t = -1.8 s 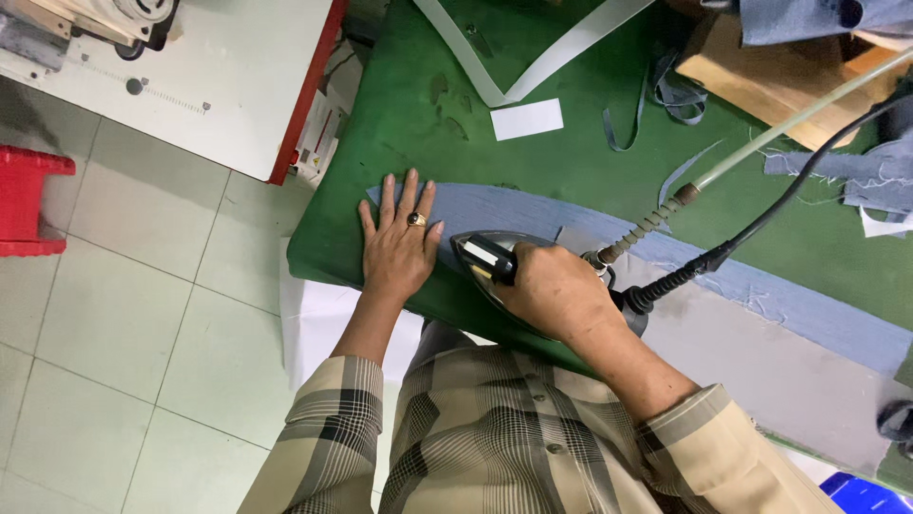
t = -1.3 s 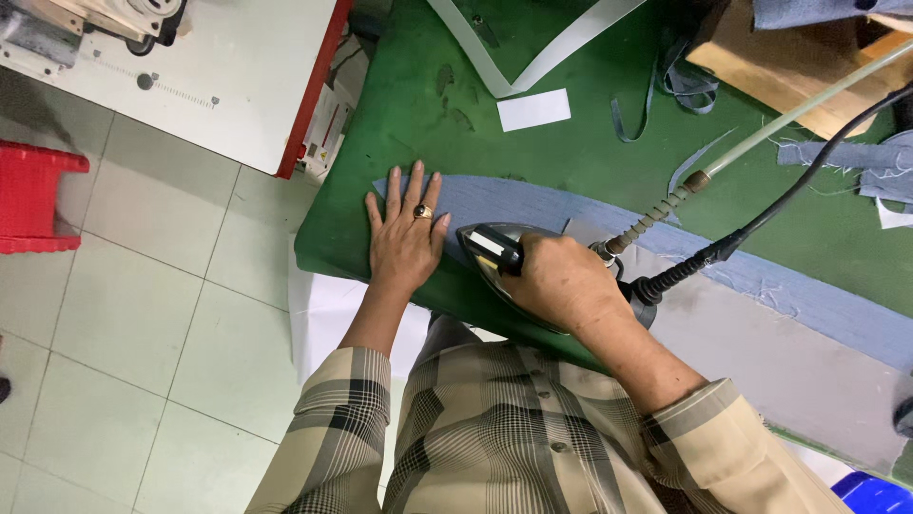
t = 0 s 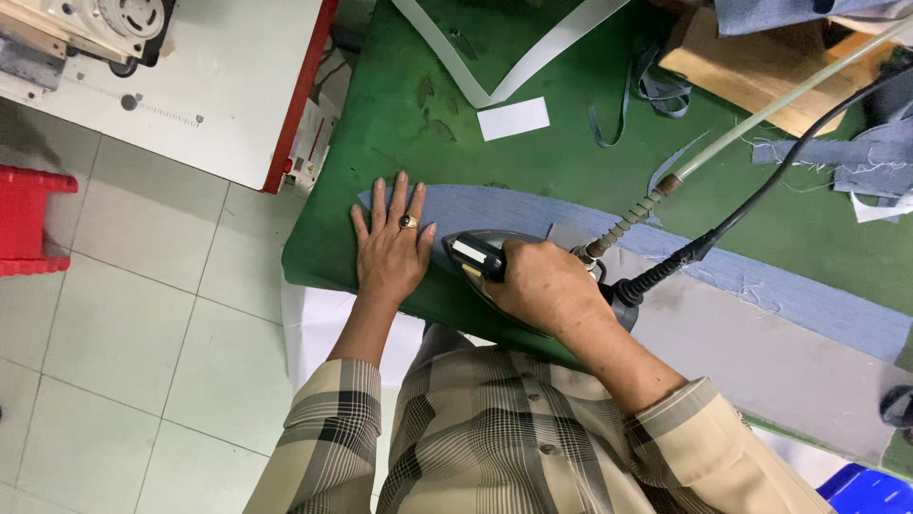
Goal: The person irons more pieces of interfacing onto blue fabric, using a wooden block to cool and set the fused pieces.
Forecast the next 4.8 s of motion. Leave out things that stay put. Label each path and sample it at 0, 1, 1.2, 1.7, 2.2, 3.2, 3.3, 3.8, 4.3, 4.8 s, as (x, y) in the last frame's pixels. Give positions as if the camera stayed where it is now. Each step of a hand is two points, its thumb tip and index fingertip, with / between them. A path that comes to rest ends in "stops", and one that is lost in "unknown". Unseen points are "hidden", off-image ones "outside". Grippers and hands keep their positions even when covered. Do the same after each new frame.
right hand: (492, 286)/(510, 271) (492, 286)/(509, 271) (491, 286)/(509, 271) (492, 286)/(510, 270) (491, 285)/(509, 270) (490, 286)/(510, 270) (490, 286)/(510, 270) (490, 287)/(509, 269) (489, 286)/(510, 270) (473, 296)/(509, 227)

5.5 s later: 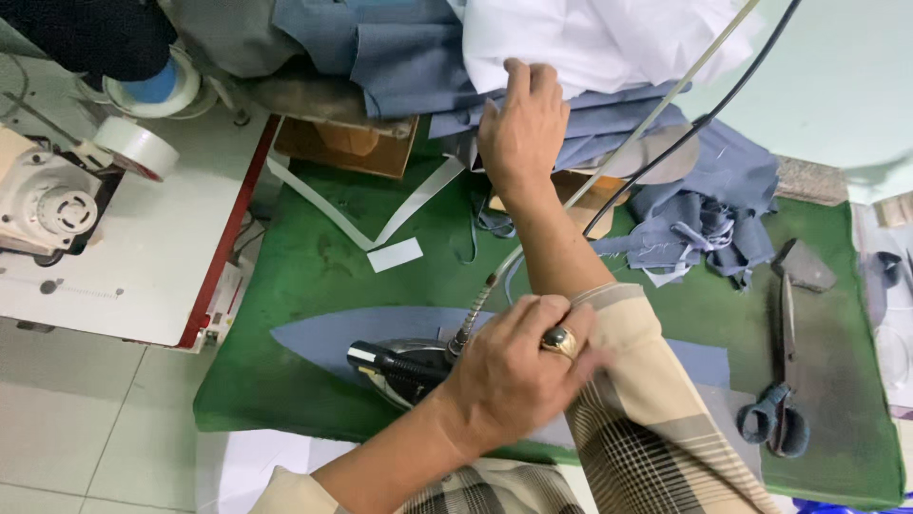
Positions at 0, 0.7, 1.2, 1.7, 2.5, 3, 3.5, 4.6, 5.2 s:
steam iron with black handle: (414, 374) (414, 374) (414, 374) (414, 374) (414, 374) (414, 374) (433, 383) (449, 391) (431, 370)
left hand: (613, 360)/(584, 310) (618, 501)/(633, 509) (541, 297)/(553, 268) (601, 358)/(627, 326) (563, 337)/(590, 328) (574, 363)/(607, 360) (310, 290)/(310, 272) (356, 338)/(346, 304) (366, 337)/(360, 304)
right hand: (495, 106)/(509, 65) (621, 89)/(582, 93) (535, 133)/(545, 113) (535, 201)/(552, 209) (529, 218)/(545, 238) (500, 219)/(516, 251) (418, 376)/(436, 356) (421, 400)/(458, 388) (397, 396)/(435, 379)

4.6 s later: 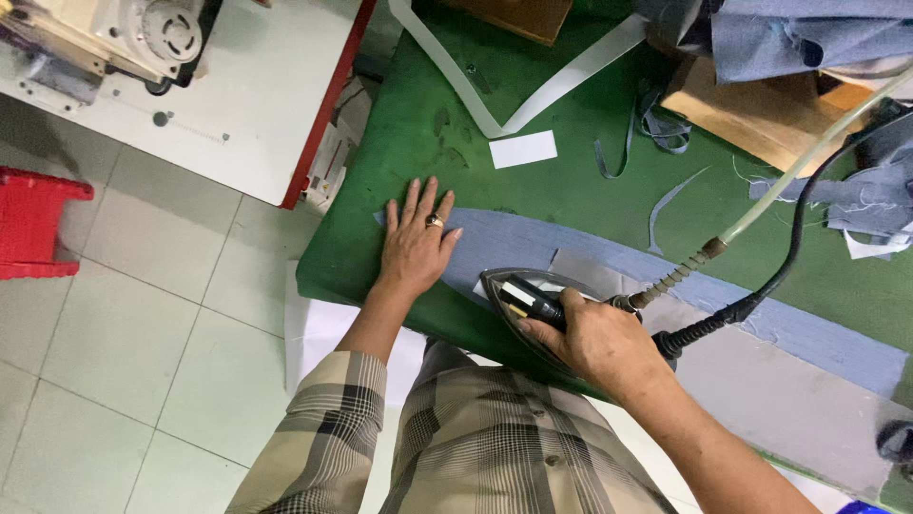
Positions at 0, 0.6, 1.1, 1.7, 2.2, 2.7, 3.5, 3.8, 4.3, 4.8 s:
steam iron with black handle: (568, 324) (553, 294) (552, 289) (562, 294) (563, 297) stops
right hand: (531, 324)/(571, 319) (506, 314)/(548, 304) (500, 311)/(538, 299) stops

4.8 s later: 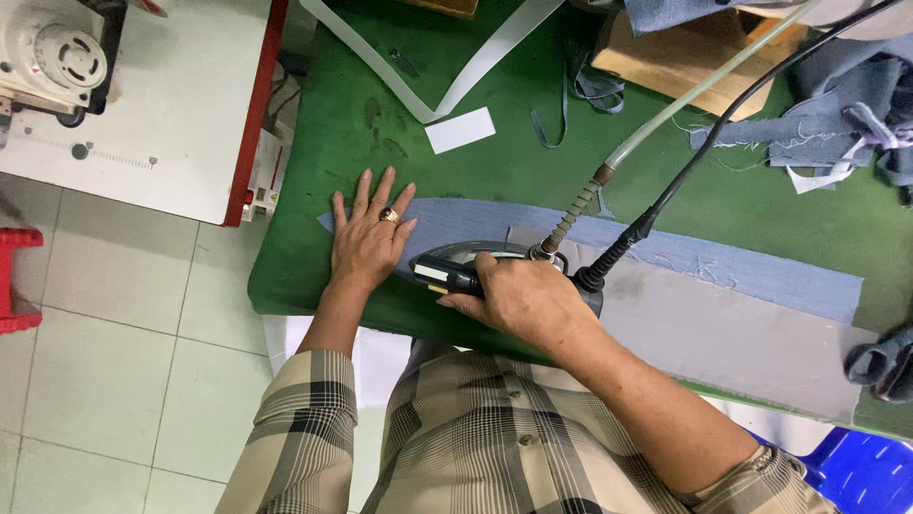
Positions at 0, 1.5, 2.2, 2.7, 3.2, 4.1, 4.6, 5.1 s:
steam iron with black handle: (502, 284) (502, 290) (502, 298) (466, 282) (548, 314) (523, 307) (497, 295) (497, 285)
left hand: (415, 222)/(413, 188) (414, 223)/(412, 189) (409, 221)/(402, 184) (370, 250)/(359, 218) (443, 279)/(452, 246) (375, 261)/(354, 213) (391, 260)/(372, 213) (386, 246)/(369, 209)
right hand: (452, 303)/(490, 282) (451, 318)/(486, 287) (461, 319)/(501, 302) (419, 291)/(461, 281) (517, 297)/(560, 305) (480, 317)/(518, 302) (444, 306)/(497, 292) (438, 295)/(488, 280)

